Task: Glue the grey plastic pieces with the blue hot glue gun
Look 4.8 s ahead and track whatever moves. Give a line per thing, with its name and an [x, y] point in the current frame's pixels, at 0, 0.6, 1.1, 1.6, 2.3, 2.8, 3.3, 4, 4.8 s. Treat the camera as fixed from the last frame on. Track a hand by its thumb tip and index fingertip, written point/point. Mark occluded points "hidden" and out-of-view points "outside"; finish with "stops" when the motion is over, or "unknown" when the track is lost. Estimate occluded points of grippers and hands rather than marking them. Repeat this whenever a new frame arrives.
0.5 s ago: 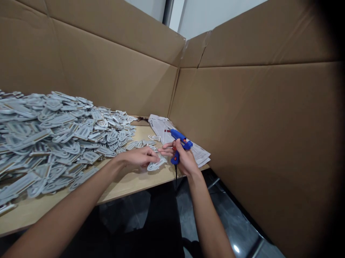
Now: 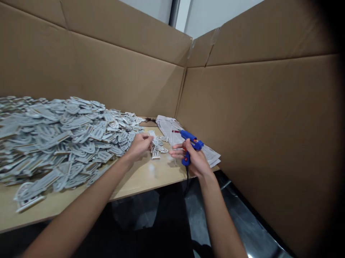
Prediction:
blue hot glue gun: [189, 139] [188, 140] [170, 152] [175, 149] [183, 143] [179, 144] [180, 143] [181, 142] [178, 143]
grey arched plastic piece: hidden [154, 143] [154, 144] [153, 145] [162, 144] [160, 141] [164, 144] [165, 146] [162, 144]
small clear plastic sheet: hidden hidden hidden hidden [171, 151] [167, 147] [167, 146] [166, 147] [162, 145]
left hand: [154, 138]/[152, 144] [139, 117]/[139, 121] [155, 147]/[158, 145] [150, 146]/[154, 142] [164, 148]/[162, 144] [166, 146]/[161, 143] [167, 152]/[164, 148] [169, 154]/[170, 145] [165, 147]/[164, 146]
right hand: [184, 139]/[177, 147] [181, 141]/[178, 147] [171, 159]/[170, 156] [170, 156]/[174, 153] [173, 147]/[174, 148] [171, 149]/[173, 149] unknown

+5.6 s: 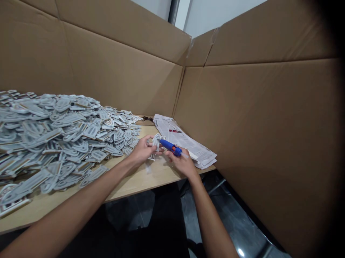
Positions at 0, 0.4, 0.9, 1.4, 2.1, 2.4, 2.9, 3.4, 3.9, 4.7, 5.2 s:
blue hot glue gun: [171, 148] [170, 147] [169, 149] [161, 151] [187, 138] [183, 139] [181, 139] [179, 141] [177, 146] [173, 148] [172, 148]
grey arched plastic piece: [156, 143] [155, 142] [155, 142] [154, 140] [162, 153] [165, 154] [164, 153] [159, 146] [155, 142] stops
left hand: [161, 146]/[160, 139] [160, 146]/[160, 140] [160, 145]/[160, 139] [159, 144]/[159, 146] [168, 154]/[166, 160] [168, 155]/[166, 154] [167, 153]/[163, 152] [161, 147]/[158, 145] [159, 144]/[158, 145] [159, 146]/[161, 148] [159, 146]/[162, 149]
right hand: [166, 152]/[165, 153] [166, 152]/[166, 155] [163, 153]/[165, 156] [164, 156]/[165, 155] [184, 140]/[177, 147] [177, 141]/[173, 149] [176, 142]/[172, 150] [174, 145]/[170, 152] [171, 150]/[175, 156] [168, 153]/[169, 156] [167, 153]/[169, 157]

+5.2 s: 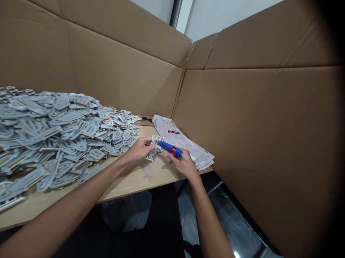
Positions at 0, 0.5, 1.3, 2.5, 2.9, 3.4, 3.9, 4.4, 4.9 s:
blue hot glue gun: [170, 148] [165, 152] [179, 140] [178, 141] [179, 141] [177, 142] [177, 143] [168, 153] [165, 154]
grey arched plastic piece: [154, 144] [152, 144] [155, 169] [158, 171] [154, 150] [143, 142] hidden hidden hidden
left hand: [158, 147]/[160, 149] [156, 145]/[152, 151] [161, 170]/[160, 170] [164, 169]/[152, 173] [157, 146]/[151, 153] [145, 143]/[141, 148] [141, 131]/[140, 133] [143, 146]/[141, 144] [142, 146]/[142, 146]
right hand: [165, 154]/[167, 157] [160, 159]/[166, 159] [174, 141]/[166, 145] [173, 141]/[168, 144] [176, 141]/[171, 145] [173, 143]/[167, 150] [171, 144]/[168, 151] [162, 160]/[167, 157] [165, 162]/[165, 159]

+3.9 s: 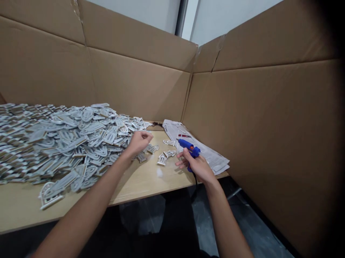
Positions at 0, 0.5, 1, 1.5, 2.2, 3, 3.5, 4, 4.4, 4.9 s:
blue hot glue gun: [188, 147] [179, 157] [177, 158] [187, 151] [184, 150] [189, 149] [191, 149] [188, 149] [185, 149] [185, 150]
grey arched plastic piece: [153, 148] [154, 147] [156, 149] [165, 144] [173, 151] [168, 149] [168, 149] [172, 153] [173, 153] [171, 150]
small clear plastic sheet: hidden hidden hidden [178, 154] [175, 153] [175, 151] [177, 153] [174, 153] [173, 153] [172, 150]
left hand: [153, 136]/[152, 137] [155, 150]/[153, 148] [154, 150]/[154, 150] [165, 144]/[165, 147] [172, 162]/[178, 157] [176, 157]/[172, 154] [176, 157]/[172, 155] [178, 163]/[178, 157] [177, 164]/[182, 157] [174, 155]/[174, 157]
right hand: [183, 148]/[180, 154] [175, 164]/[179, 161] [177, 165]/[177, 163] [180, 154]/[180, 156] [177, 152]/[178, 158] [181, 149]/[182, 156] [183, 148]/[185, 152] [180, 150]/[182, 155] [179, 150]/[179, 155] [178, 150]/[179, 154]

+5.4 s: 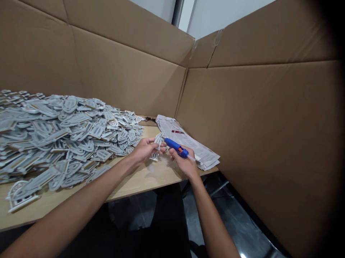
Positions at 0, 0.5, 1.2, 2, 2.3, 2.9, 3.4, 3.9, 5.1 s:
blue hot glue gun: [176, 147] [174, 148] [175, 148] [164, 152] [175, 149] [188, 141] [191, 140] [189, 140] [176, 149]
grey arched plastic piece: [159, 141] [159, 141] [160, 140] [160, 139] [163, 145] [165, 149] [168, 154] [168, 160] [160, 144]
left hand: [163, 146]/[164, 145] [164, 147]/[167, 144] [163, 148]/[167, 145] [163, 144]/[162, 149] [165, 145]/[164, 153] [171, 150]/[169, 156] [173, 156]/[167, 166] [172, 160]/[169, 160] [161, 144]/[156, 149]
right hand: [169, 148]/[170, 153] [167, 151]/[168, 153] [167, 151]/[167, 153] [167, 158]/[166, 155] [172, 149]/[175, 153] [184, 141]/[177, 153] [186, 139]/[174, 148] [185, 139]/[175, 146] [171, 153]/[171, 157]

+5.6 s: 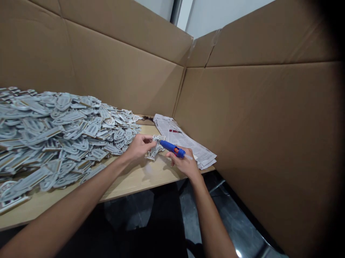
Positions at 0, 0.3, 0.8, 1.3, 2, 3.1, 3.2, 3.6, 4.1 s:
blue hot glue gun: [172, 148] [172, 149] [165, 151] [179, 141] [177, 142] [189, 142] [186, 142] [170, 152] [177, 149]
grey arched plastic piece: [156, 143] [156, 143] [154, 143] [158, 156] [161, 165] [110, 96] hidden hidden hidden
left hand: [158, 144]/[156, 148] [158, 144]/[155, 149] [157, 143]/[153, 149] [163, 154]/[158, 159] [166, 164]/[158, 170] [133, 113]/[131, 115] [142, 124]/[141, 126] [159, 153]/[159, 148] [157, 145]/[155, 149]
right hand: [167, 153]/[168, 157] [165, 153]/[168, 157] [160, 158]/[165, 160] [172, 143]/[171, 149] [171, 142]/[169, 152] [182, 138]/[180, 149] [180, 140]/[178, 149] [166, 162]/[169, 158] [171, 153]/[172, 152]

